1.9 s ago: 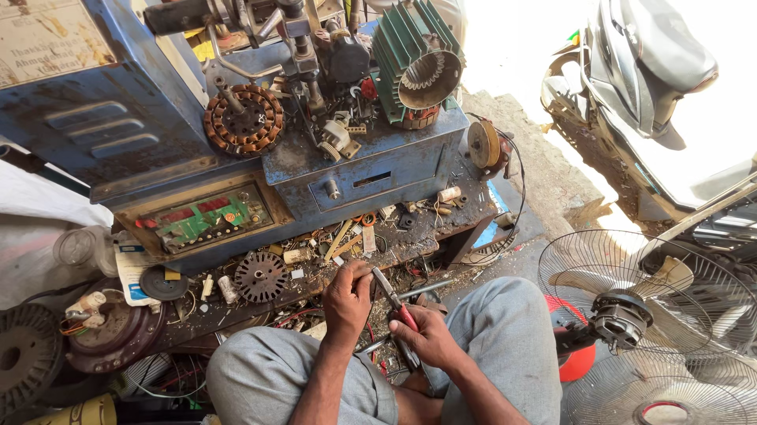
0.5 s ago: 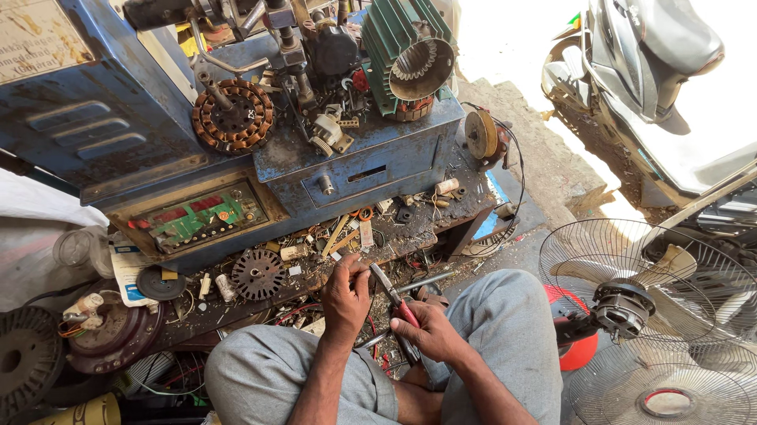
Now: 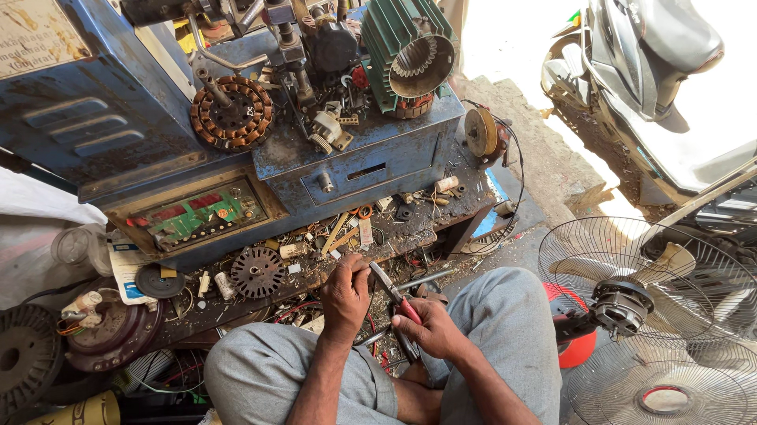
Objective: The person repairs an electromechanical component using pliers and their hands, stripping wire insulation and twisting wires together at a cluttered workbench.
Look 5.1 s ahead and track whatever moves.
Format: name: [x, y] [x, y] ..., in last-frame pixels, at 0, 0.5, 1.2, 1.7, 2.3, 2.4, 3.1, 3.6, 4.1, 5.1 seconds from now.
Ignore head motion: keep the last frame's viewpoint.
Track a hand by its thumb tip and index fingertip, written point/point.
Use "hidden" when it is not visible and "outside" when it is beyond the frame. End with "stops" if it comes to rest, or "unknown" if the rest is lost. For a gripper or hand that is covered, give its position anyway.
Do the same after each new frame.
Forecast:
thin wire with blue tip: [358, 261] [369, 263] [370, 263] [371, 264] [366, 263] [365, 263] [360, 263] [371, 266] stops
left hand: [366, 268]/[359, 255] [370, 268]/[366, 257] [370, 266]/[365, 260] [368, 267]/[365, 259] [368, 270]/[355, 252] [368, 269]/[355, 252] [363, 273]/[352, 255] [367, 270]/[378, 262] [369, 271]/[369, 262] [368, 270]/[361, 257]
right hand: [393, 320]/[403, 323] [396, 320]/[403, 331] [398, 320]/[409, 332] [396, 321]/[410, 328] [393, 317]/[406, 324] [393, 319]/[409, 321] [393, 319]/[411, 323] [413, 321]/[401, 328] [423, 312]/[402, 328] [415, 315]/[395, 336]

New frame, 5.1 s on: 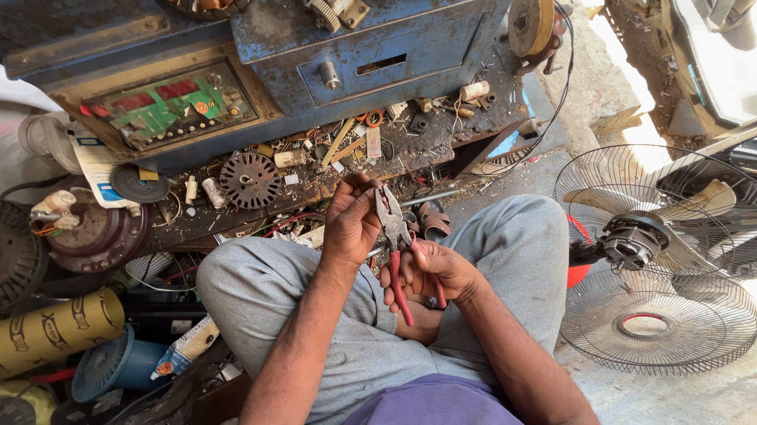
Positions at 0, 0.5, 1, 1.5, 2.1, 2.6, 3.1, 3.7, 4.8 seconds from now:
red-handled pliers: [400, 240] [398, 240] [409, 234] [422, 215] [407, 224] [407, 224] [408, 224] [427, 211] [444, 202]
thin wire with blue tip: [376, 188] [375, 189] [386, 185] [373, 181] [374, 183] [375, 181] [377, 183] [394, 200] [422, 212]
left hand: [371, 193]/[364, 177] [370, 194]/[364, 177] [380, 197]/[385, 184] [371, 183]/[373, 176] [372, 187]/[371, 182] [375, 189]/[373, 181] [379, 187]/[377, 183] [390, 199]/[389, 196] [416, 212]/[417, 206]
right hand: [420, 247]/[395, 266] [415, 248]/[405, 272] [432, 241]/[419, 266] [410, 238]/[401, 229] [396, 244]/[396, 232] [397, 243]/[405, 235] [397, 240]/[416, 252] [414, 226]/[412, 225] [430, 219]/[421, 212]

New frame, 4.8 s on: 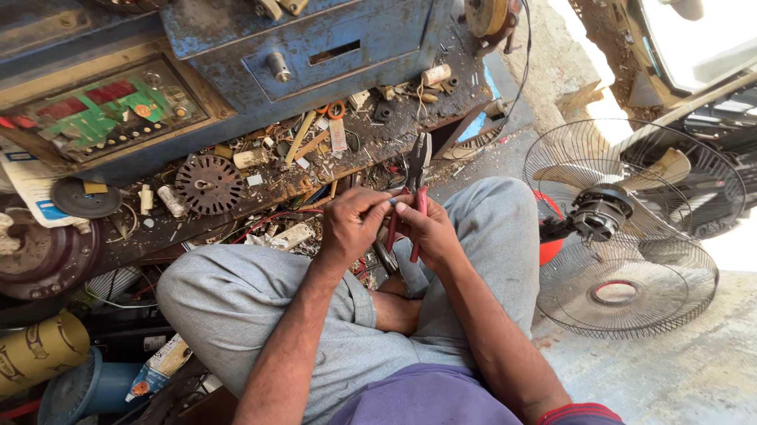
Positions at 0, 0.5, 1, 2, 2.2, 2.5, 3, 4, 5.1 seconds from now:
red-handled pliers: [415, 189] [374, 222] [376, 223] [381, 214] [380, 213] [375, 217] [374, 217] [378, 224] [374, 231]
thin wire with blue tip: [393, 201] [345, 175] [348, 175] [343, 176] [341, 178] [339, 179] [341, 177] [337, 181] [335, 189]
left hand: [386, 202]/[387, 195] [341, 176]/[339, 171] [339, 183]/[343, 173] [336, 179]/[344, 186] [334, 182]/[340, 190] [338, 181]/[339, 188] [340, 183]/[343, 186] [337, 188]/[337, 188] [334, 197]/[340, 188]
right hand: [402, 207]/[393, 201] [369, 249]/[359, 243] [376, 242]/[361, 244] [371, 236]/[387, 231] [371, 236]/[384, 225] [369, 239]/[378, 230] [368, 238]/[375, 231] [370, 245]/[393, 247] [366, 259]/[371, 234]

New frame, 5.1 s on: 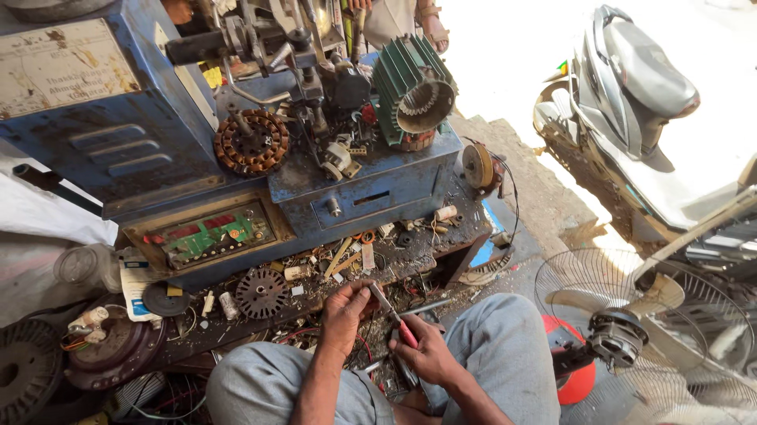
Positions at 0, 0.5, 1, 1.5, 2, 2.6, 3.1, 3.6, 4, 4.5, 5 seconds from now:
red-handled pliers: [399, 321] [402, 327] [400, 321] [400, 321] [404, 323] [404, 321] [405, 317] [410, 320] [408, 316] stops
left hand: [367, 292]/[372, 285] [372, 291]/[375, 289] [374, 292]/[373, 289] [372, 294]/[368, 294] [369, 296]/[368, 299] [367, 294]/[366, 307] [371, 292]/[376, 290] [368, 300]/[372, 303] [373, 294]/[369, 309] [364, 286]/[371, 298] [365, 291]/[369, 302]
right hand: [392, 345]/[396, 324] [393, 352]/[392, 342] [400, 342]/[407, 335] [405, 341]/[410, 334] [405, 344]/[411, 332] [400, 339]/[418, 340] [405, 337]/[424, 337] [408, 338]/[423, 333] [412, 336]/[420, 333] [405, 329]/[405, 323] [400, 331]/[407, 321]

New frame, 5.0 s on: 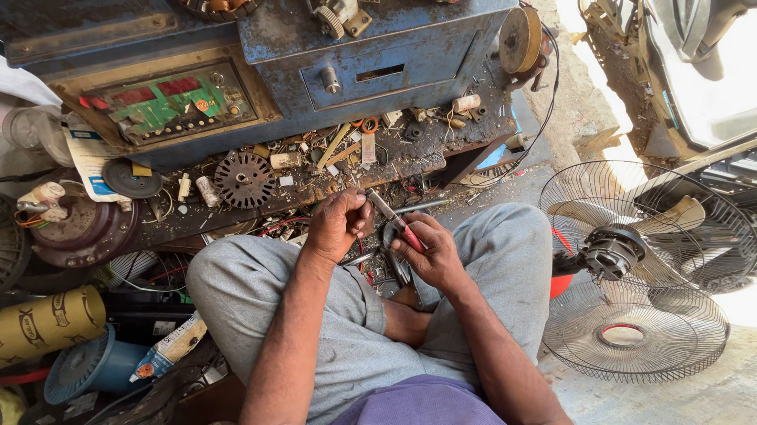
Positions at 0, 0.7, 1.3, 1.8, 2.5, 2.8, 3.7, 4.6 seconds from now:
red-handled pliers: [401, 226] [399, 224] [397, 227] [398, 227] [362, 242] [340, 236] [351, 243] [353, 238]
thin wire with blue tip: [365, 192] [365, 189] [363, 191] [360, 193] [345, 186] [315, 175] [347, 192] [347, 190]
small black square part: [412, 132] [412, 132] [412, 132] [412, 132] [412, 132] [412, 132] [416, 125] [479, 76]
left hand: [357, 198]/[360, 211] [361, 197]/[366, 210] [362, 198]/[367, 207] [358, 201]/[365, 210] [340, 187]/[354, 192] [307, 185]/[321, 196] [342, 197]/[353, 209] [340, 196]/[349, 209]
right hand: [392, 245]/[402, 234] [392, 246]/[402, 233] [392, 248]/[401, 237] [393, 247]/[409, 247] [367, 252]/[361, 266] [408, 171]/[408, 174] [419, 127]/[434, 122] [484, 86]/[488, 85]

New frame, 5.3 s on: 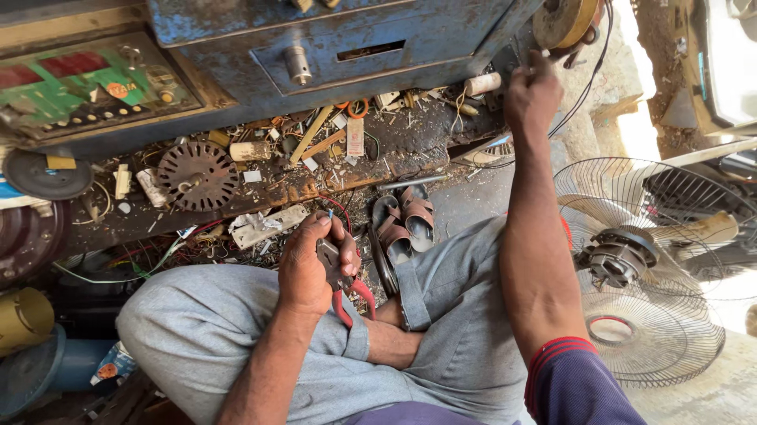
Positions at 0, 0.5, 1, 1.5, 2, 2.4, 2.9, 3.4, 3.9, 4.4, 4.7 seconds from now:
red-handled pliers: [338, 277] [340, 279] [339, 279] [340, 281] [338, 283] [331, 285] [380, 255] [433, 219] [422, 209] stops
thin wire with blue tip: [329, 215] [333, 214] [332, 215] [330, 216] [329, 217] [322, 214] [286, 196] [309, 169] hidden hidden hidden
small beige plastic piece: [416, 98] [414, 100] [412, 103] [516, 66] [491, 72] [491, 72] [491, 72] [491, 72] hidden hidden hidden
left hand: [323, 221]/[334, 236] [326, 221]/[337, 237] [324, 223]/[334, 239] [323, 225]/[334, 240] [322, 226]/[332, 241] [311, 221]/[322, 238] [287, 202]/[308, 206] [330, 178]/[327, 182] [335, 136]/[339, 133] [332, 128]/[333, 131] [333, 127]/[331, 127]
right hand: [518, 67]/[529, 50] [404, 115]/[413, 86] [406, 120]/[412, 94] [518, 76]/[534, 62] [521, 80]/[529, 67] [381, 268]/[372, 227] [359, 306]/[365, 280] [400, 240]/[410, 227] [396, 238]/[402, 226] [396, 241]/[402, 222] [394, 241]/[404, 220]

